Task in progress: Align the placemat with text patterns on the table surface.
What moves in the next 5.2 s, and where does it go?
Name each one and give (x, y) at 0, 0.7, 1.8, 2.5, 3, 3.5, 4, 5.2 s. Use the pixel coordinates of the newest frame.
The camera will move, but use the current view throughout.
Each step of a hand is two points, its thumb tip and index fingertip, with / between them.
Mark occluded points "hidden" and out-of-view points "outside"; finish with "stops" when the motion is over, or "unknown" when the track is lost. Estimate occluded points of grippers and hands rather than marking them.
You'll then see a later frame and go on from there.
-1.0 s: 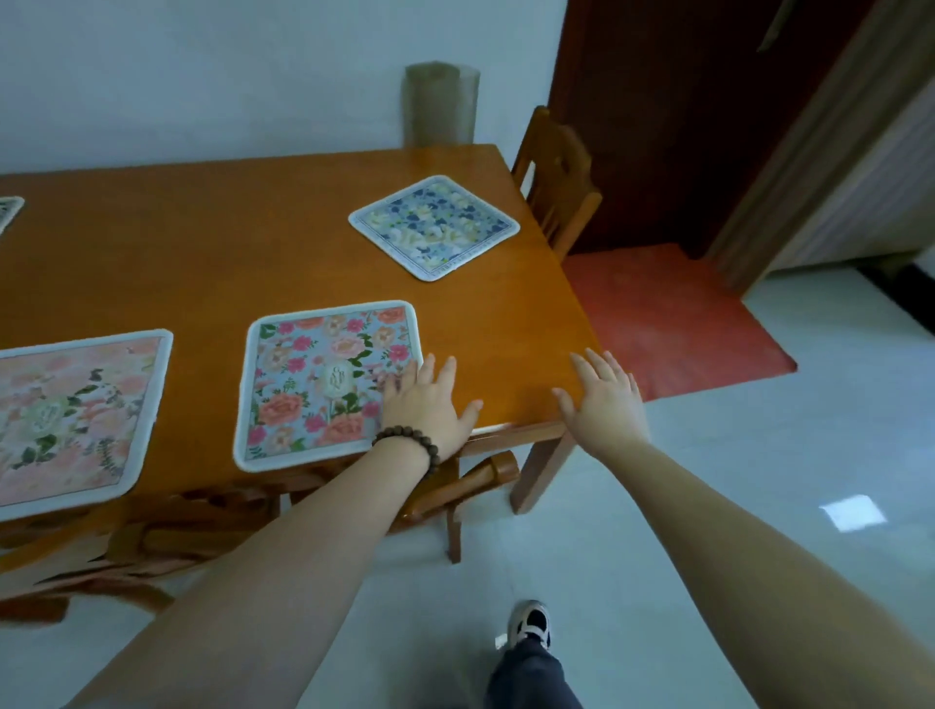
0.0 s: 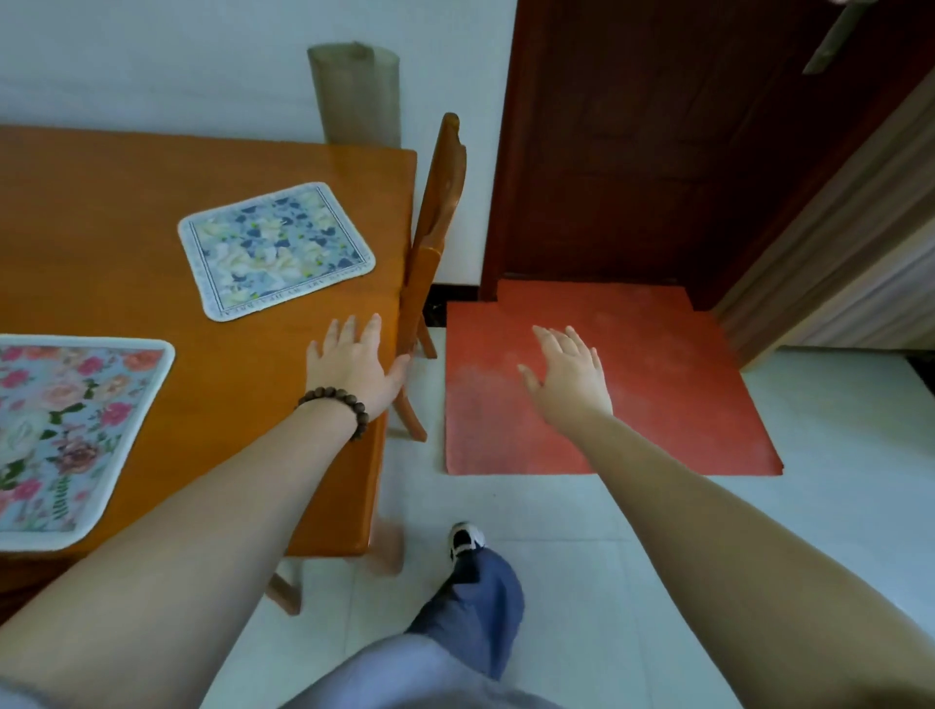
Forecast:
blue floral placemat with text border: (275, 250) (275, 250) (275, 250) (290, 247) (312, 233) (313, 225) (313, 233) (328, 215)
left hand: (406, 349)/(373, 310) (348, 226)/(311, 216) (301, 246)/(258, 264) (269, 245)/(211, 276) (358, 254)/(309, 274) (309, 239)/(253, 245) (282, 226)/(224, 235) (375, 222)/(316, 247)
right hand: (525, 361)/(540, 320) (414, 164)/(411, 144) (320, 179)/(302, 178) (311, 212)/(293, 198) (273, 204)/(250, 200) (347, 208)/(319, 194) (380, 221)/(336, 197) (353, 195)/(329, 177)

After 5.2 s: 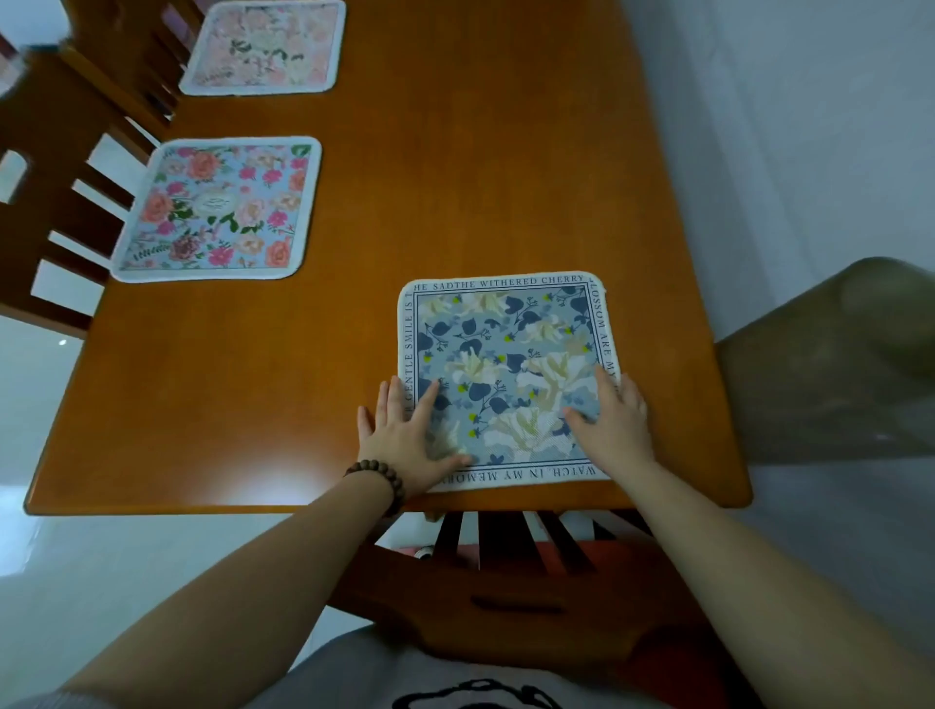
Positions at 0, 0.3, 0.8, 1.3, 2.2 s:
blue floral placemat with text border: (507, 377) (506, 379) (498, 394) (499, 394) (491, 389)
left hand: (475, 455)/(431, 376) (466, 512)/(432, 393) (459, 520)/(433, 409) (460, 516)/(426, 402) (455, 508)/(417, 403)
right hand: (563, 405)/(600, 361) (540, 465)/(594, 389) (543, 510)/(573, 413) (542, 505)/(589, 405) (542, 503)/(575, 411)

